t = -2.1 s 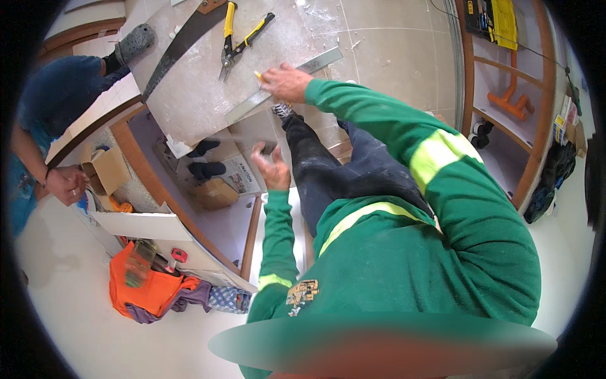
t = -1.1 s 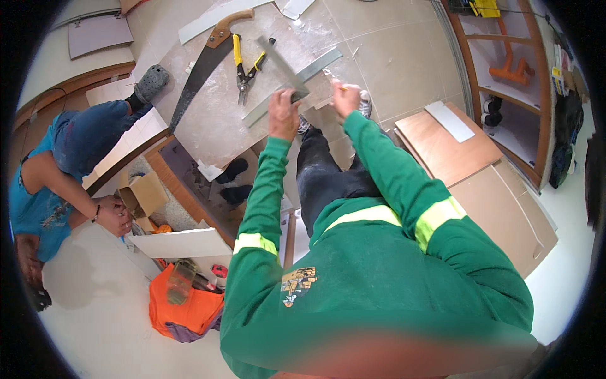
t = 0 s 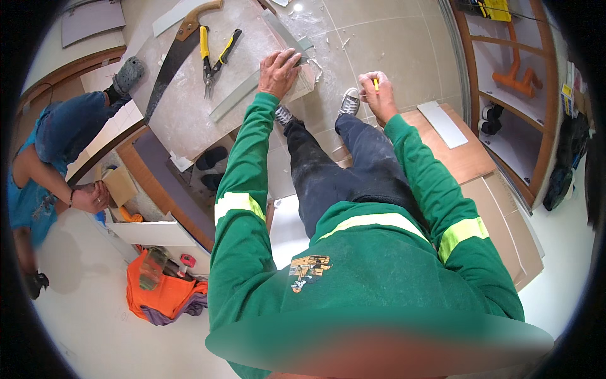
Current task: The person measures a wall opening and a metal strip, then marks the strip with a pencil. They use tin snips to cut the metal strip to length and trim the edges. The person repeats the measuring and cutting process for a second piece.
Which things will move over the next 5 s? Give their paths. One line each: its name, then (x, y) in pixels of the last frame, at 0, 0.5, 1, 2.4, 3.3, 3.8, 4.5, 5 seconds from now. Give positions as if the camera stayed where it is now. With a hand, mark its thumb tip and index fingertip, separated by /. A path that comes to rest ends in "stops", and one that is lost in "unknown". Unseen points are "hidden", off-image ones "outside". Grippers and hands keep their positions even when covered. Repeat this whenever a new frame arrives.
yellow and black tin snips: (211, 66) (211, 66) (211, 66) (211, 66) (211, 66) (221, 66) (371, 87) (341, 90)
metal try square: (285, 36) (286, 34) (286, 35) (200, 195) (199, 279) (197, 271) hidden hidden
yellow pencil: (376, 84) (349, 64) (330, 48) (240, 149) (184, 252) (184, 252) hidden hidden
left hand: (298, 68)/(300, 54) (302, 67)/(304, 53) (302, 68)/(303, 54) (247, 174)/(237, 166) (219, 262)/(214, 269) (267, 105)/(247, 87) (302, 59)/(293, 48) (311, 63)/(302, 55)
right hand: (360, 77)/(364, 78) (336, 57)/(336, 56) (318, 46)/(317, 40) (262, 159)/(258, 154) (219, 225)/(222, 215) (254, 49)/(212, 50) (379, 105)/(381, 95) (349, 112)/(353, 101)

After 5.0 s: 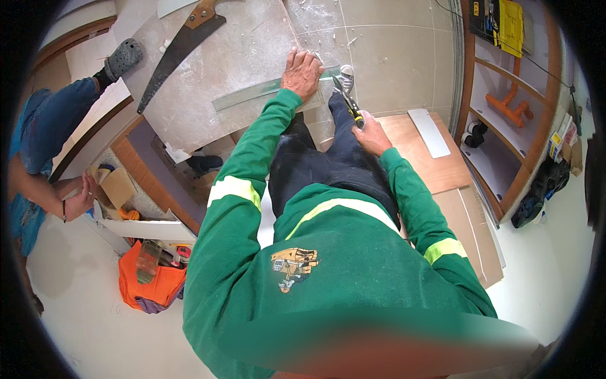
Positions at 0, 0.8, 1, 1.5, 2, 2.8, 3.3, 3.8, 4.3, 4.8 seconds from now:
galvanized metal strip: (275, 86) (275, 89) (275, 91) (275, 90) (276, 89) (274, 90) (274, 89) (267, 62) (302, 67) (309, 69)
yellow and black tin snips: (352, 106) (345, 108) (343, 107) (340, 105) (340, 106) (340, 105) (334, 95) (366, 139) (369, 98) (366, 90)
left hand: (327, 72)/(318, 61) (315, 73)/(317, 69) (316, 74)/(318, 72) (315, 76)/(319, 71) (329, 75)/(324, 68) (322, 76)/(324, 66) (313, 73)/(322, 63) (315, 82)/(321, 58) (288, 36)/(266, 21) (290, 34)/(270, 19)
right hand: (354, 126)/(358, 114) (345, 127)/(350, 115) (341, 126)/(345, 116) (338, 123)/(344, 113) (337, 122)/(342, 113) (335, 118)/(340, 118) (327, 104)/(331, 105) (364, 153)/(371, 141) (379, 109)/(381, 94) (378, 100)/(377, 85)

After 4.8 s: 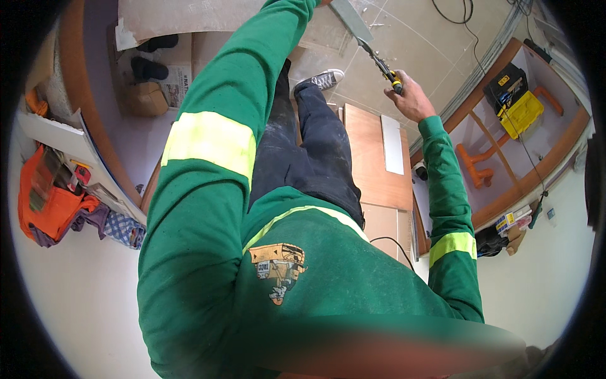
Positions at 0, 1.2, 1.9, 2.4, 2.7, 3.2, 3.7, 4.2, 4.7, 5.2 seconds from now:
galvanized metal strip: (345, 13) (353, 21) (360, 33) (356, 30) (346, 12) outside stops
yellow and black tin snips: (387, 72) (388, 65) (391, 72) (399, 54) (399, 80) (363, 117) (346, 100) (333, 90) (351, 96) (295, 49)
right hand: (388, 89)/(394, 75) (389, 81)/(397, 76) (395, 87)/(398, 84) (420, 76)/(425, 75) (406, 103)/(418, 95) (356, 136)/(359, 132) (344, 117)/(326, 116) (320, 107)/(305, 103) (336, 111)/(332, 111) (272, 53)/(264, 48)

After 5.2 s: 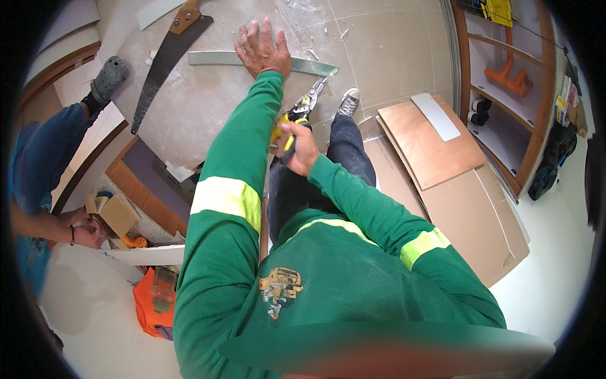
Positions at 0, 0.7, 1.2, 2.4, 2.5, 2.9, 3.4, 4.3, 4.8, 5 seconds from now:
galvanized metal strip: (264, 61) (265, 58) (272, 67) (327, 47) (335, 49) (370, 72) (382, 83) (406, 78) (413, 68) (416, 65)
yellow and black tin snips: (299, 114) (401, 104) (430, 123) (401, 131) (405, 134) (410, 149) (411, 162) (414, 157) (421, 151) (418, 144)
left hand: (282, 33)/(267, 19) (266, 45)/(224, 57) (273, 54)/(242, 59) (351, 39)/(321, 17) (358, 39)/(323, 19) (393, 56)/(368, 28) (402, 63)/(393, 43) (434, 68)/(413, 36) (442, 56)/(422, 23) (447, 54)/(425, 17)
right hand: (287, 128)/(280, 127) (391, 122)/(394, 122) (430, 142)/(422, 134) (414, 149)/(404, 127) (416, 151)/(405, 129) (422, 166)/(409, 143) (422, 176)/(408, 152) (422, 175)/(419, 155) (424, 164)/(424, 149) (420, 157)/(419, 146)

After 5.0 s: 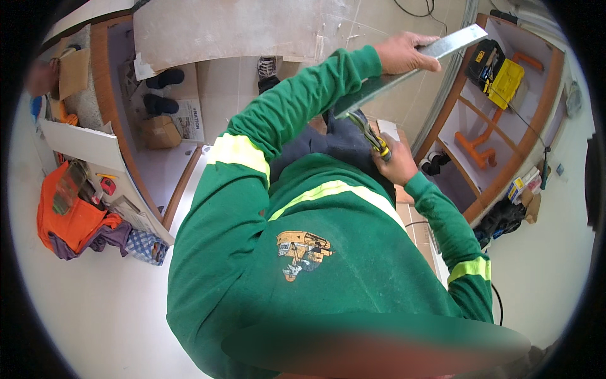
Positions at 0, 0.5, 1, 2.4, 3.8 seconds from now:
galvanized metal strip: (409, 70) (345, 51) (284, 10) (293, 19) (287, 16)
yellow and black tin snips: (375, 140) (364, 124) (363, 107) (352, 79) (345, 80)
left hand: (441, 72)/(438, 42) (378, 31)/(363, 11) outside outside outside
right hand: (372, 152)/(376, 143) (371, 136)/(376, 124) (359, 125)/(368, 117) (350, 97)/(357, 85) (342, 99)/(349, 83)

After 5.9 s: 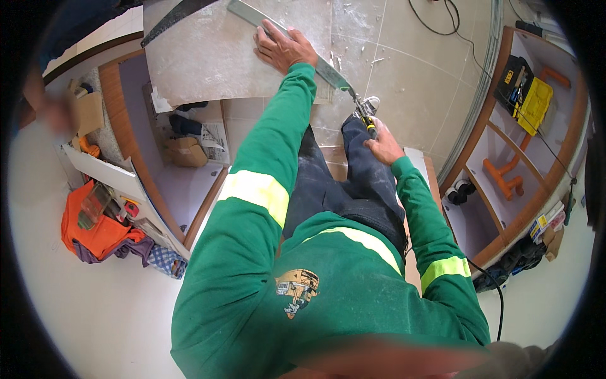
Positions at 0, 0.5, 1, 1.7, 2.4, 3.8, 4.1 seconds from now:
galvanized metal strip: (293, 45) (293, 44) (291, 44) (290, 46) (290, 42) (404, 101) (421, 102)
yellow and black tin snips: (366, 118) (365, 118) (365, 117) (361, 119) (385, 95) (509, 281) (441, 262)
left hand: (291, 28)/(263, 22) (292, 28)/(263, 21) (291, 28)/(262, 22) (290, 30)/(263, 24) (296, 33)/(264, 23) (456, 62)/(437, 81) (468, 59)/(457, 87)
right hand: (366, 142)/(371, 117) (365, 141)/(372, 117) (365, 140)/(371, 125) (360, 132)/(365, 123) (403, 111)/(406, 103) (489, 277)/(513, 278) (436, 266)/(467, 278)

